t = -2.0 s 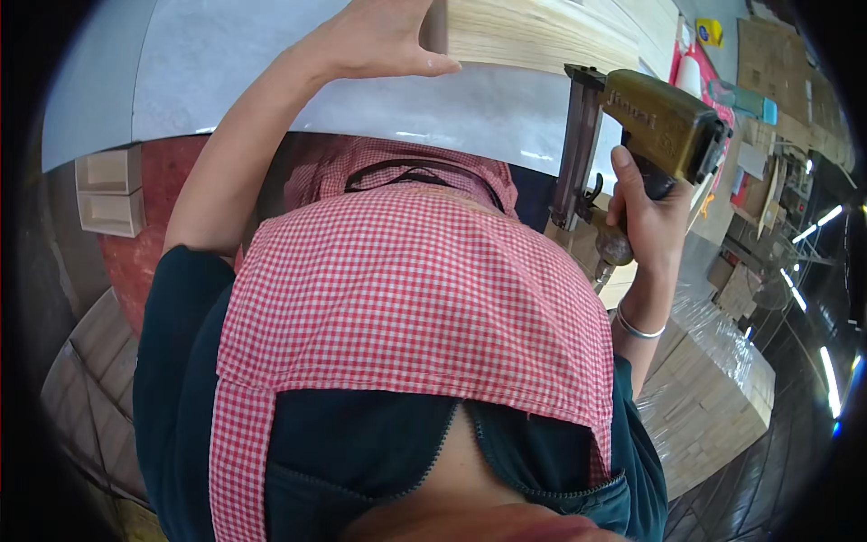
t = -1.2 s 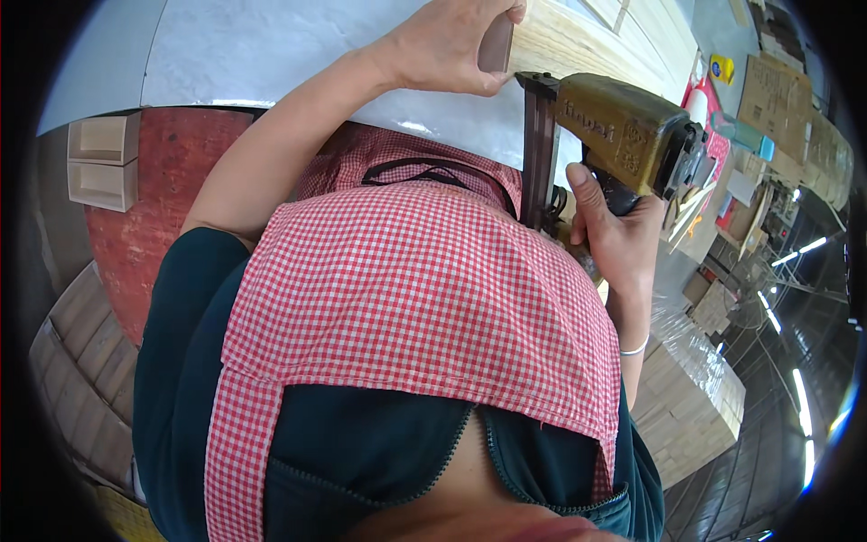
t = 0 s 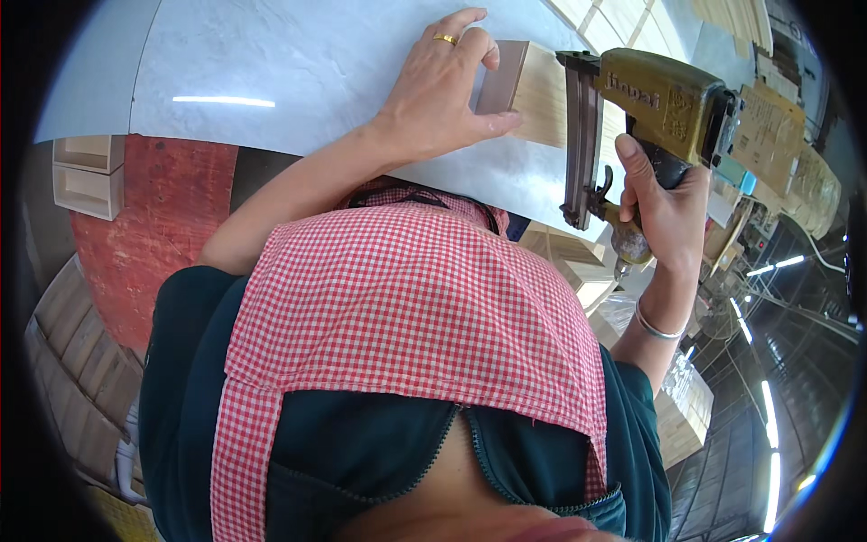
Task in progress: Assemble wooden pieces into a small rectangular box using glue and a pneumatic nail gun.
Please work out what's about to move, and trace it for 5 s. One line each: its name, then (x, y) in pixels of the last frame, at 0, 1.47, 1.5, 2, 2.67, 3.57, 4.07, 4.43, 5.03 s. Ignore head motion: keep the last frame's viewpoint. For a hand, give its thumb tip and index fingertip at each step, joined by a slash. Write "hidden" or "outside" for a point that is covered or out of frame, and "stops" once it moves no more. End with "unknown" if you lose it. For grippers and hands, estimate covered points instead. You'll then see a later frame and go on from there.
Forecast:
pneumatic nail gun: (653, 117) (677, 131) (677, 131) (695, 157) (636, 182) hidden hidden hidden hidden
rectangular wooden box: (553, 98) (548, 99) (548, 100) (555, 98) (180, 114) (84, 243) stops
left hand: (502, 111)/(486, 69) (532, 117)/(556, 88) (532, 117)/(556, 88) (531, 109)/(555, 82) (228, 85)/(220, 56) (109, 237)/(104, 237) (119, 216)/(115, 206) (113, 210)/(106, 200) (115, 193)/(117, 188)
right hand: (619, 141)/(627, 156) (648, 147)/(649, 157) (647, 147)/(649, 157) (666, 162)/(664, 174) (621, 194)/(638, 194) (623, 180)/(634, 191) (567, 282)/(594, 313) (581, 307)/(601, 338) (620, 189)/(624, 187)

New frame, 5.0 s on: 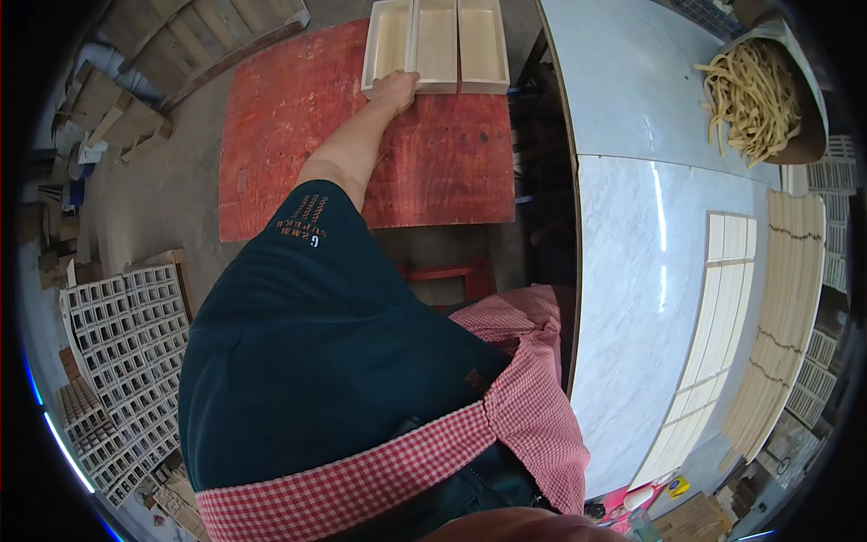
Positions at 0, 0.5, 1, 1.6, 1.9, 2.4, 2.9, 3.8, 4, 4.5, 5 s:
rectangular wooden box: (389, 46) (387, 47) (387, 48) (400, 43) (414, 56) (427, 64) stops
rectangular wooden box: (436, 43) (435, 43) (437, 44) (472, 63) stops
grooved folding wooden frame strip: (695, 346) (695, 346) (695, 346) (695, 346) (693, 383) (676, 362) (687, 374) (651, 383) stops
left hand: (413, 85)/(414, 85) (411, 84)/(413, 82) (413, 87)/(414, 85) (392, 84)/(392, 70) (433, 46)/(431, 20) (703, 206)/(726, 218) (657, 295)/(674, 303) (660, 333)/(668, 321) (658, 336)/(667, 322) (623, 350)/(664, 327) (608, 340)/(667, 311)
right hand: (566, 506)/(567, 507) (571, 493)/(573, 494) (592, 464)/(596, 466) (621, 477)/(632, 481) (638, 449)/(652, 444) (630, 466)/(639, 463) (631, 438)/(641, 430) (629, 391)/(635, 398) (627, 388)/(635, 392) (627, 390)/(637, 394) (624, 438)/(663, 438)

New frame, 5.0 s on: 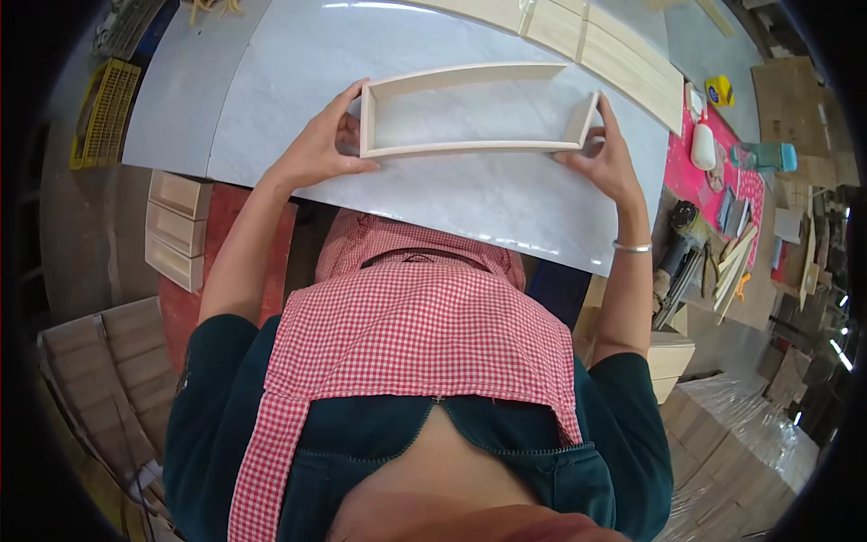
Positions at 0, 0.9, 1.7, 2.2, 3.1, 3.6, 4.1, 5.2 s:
grooved folding wooden frame strip: (474, 108) (450, 123) (444, 106) (441, 119) (444, 124) (435, 119) (430, 115) (429, 114)
left hand: (372, 169)/(369, 87) (359, 156)/(363, 79) (351, 114)/(360, 49) (330, 144)/(350, 93) (571, 188)/(591, 139) (568, 185)/(586, 137) (563, 184)/(581, 138) (560, 181)/(580, 139)
right hand: (562, 155)/(594, 99) (549, 162)/(569, 87) (544, 185)/(598, 129) (549, 194)/(574, 167) (572, 196)/(589, 177) (565, 197)/(582, 176) (576, 176)/(583, 166) (571, 183)/(572, 179)

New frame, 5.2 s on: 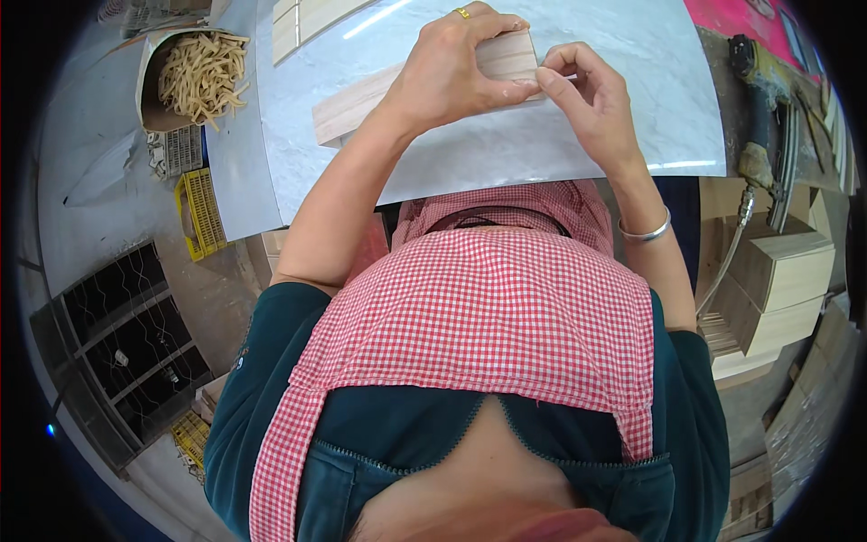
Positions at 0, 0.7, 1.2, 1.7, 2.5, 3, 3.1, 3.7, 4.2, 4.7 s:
pneumatic nail gun: (756, 87) (756, 87) (756, 87) (752, 84) (670, 15) outside outside (600, 12) (583, 39) (568, 44)
left hand: (530, 85)/(523, 27) (527, 86)/(528, 25) (531, 83)/(522, 25) (538, 79)/(527, 28) (550, 74)/(536, 35) (551, 71)/(535, 41) (551, 71)/(535, 41) (554, 78)/(541, 45) (552, 85)/(540, 58) (546, 82)/(532, 57)
right hand: (545, 81)/(545, 76) (541, 102)/(538, 79) (550, 109)/(551, 71) (748, 134)/(783, 132) (699, 70)/(711, 49) (628, 38)/outside (630, 39)/(633, 0) (651, 66)/(647, 15) (645, 92)/(637, 26) (640, 92)/(629, 31)

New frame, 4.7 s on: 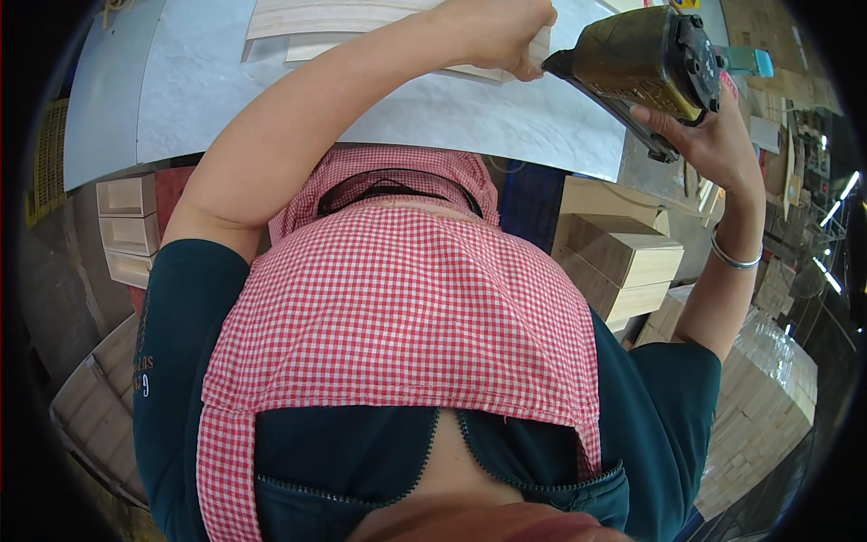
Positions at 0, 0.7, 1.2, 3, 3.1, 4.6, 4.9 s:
pneumatic nail gun: (642, 72) (664, 113) (640, 127) (644, 142) stops
grooved folding wooden frame strip: (396, 23) (374, 15) (379, 2) (266, 21) (265, 24) (281, 35) (287, 31)
left hand: (527, 69)/(524, 43) (525, 63)/(520, 43) (539, 48)/(530, 21) unknown
right hand: (635, 115)/(645, 75) (659, 149)/(673, 130) (630, 141)/(658, 129) (386, 80)/(395, 18) (382, 82)/(389, 21) (400, 54)/(413, 1) (401, 59)/outside

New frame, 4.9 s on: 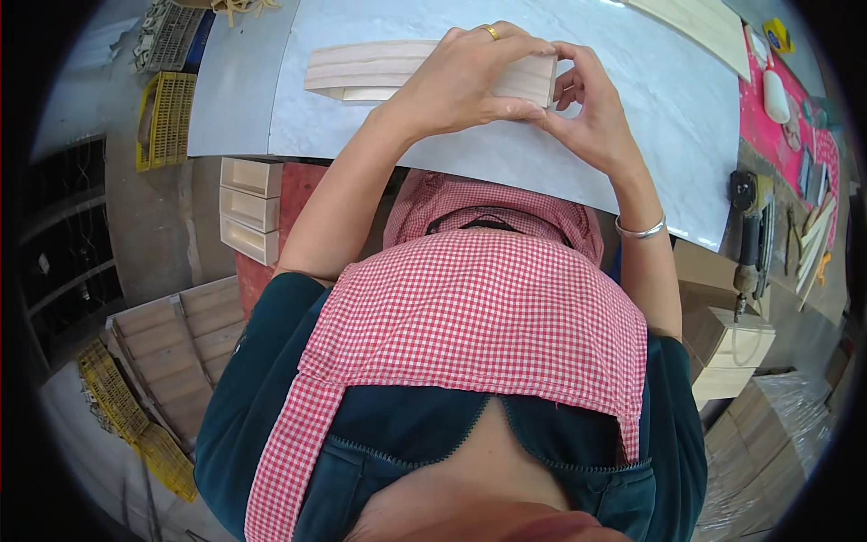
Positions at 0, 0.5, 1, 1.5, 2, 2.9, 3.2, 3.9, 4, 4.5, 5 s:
pneumatic nail gun: (748, 211) (748, 211) (748, 211) (748, 211) (748, 211) (748, 211) (759, 206) (713, 116) (693, 92) (674, 61) (674, 56)
grooved folding wooden frame strip: (423, 73) (422, 72) (424, 70) (426, 72) (433, 72) (406, 76) (427, 67) (458, 73) stops
left hand: (533, 117)/(548, 55) (527, 114)/(537, 55) (519, 112)/(535, 55) (526, 109)/(538, 54) (530, 112)/(536, 60) (525, 108)/(534, 61) (545, 103)/(553, 60) (578, 102)/(577, 64) (575, 105)/(573, 66) stops
right hand: (527, 112)/(542, 53) (527, 119)/(540, 61) (532, 115)/(543, 64) (533, 114)/(529, 80) (534, 118)/(545, 63) (617, 135)/(652, 91) (747, 220)/(773, 220) (712, 157)/(724, 122) (693, 137)/(705, 100) (677, 109)/(688, 74) (681, 105)/(691, 70)

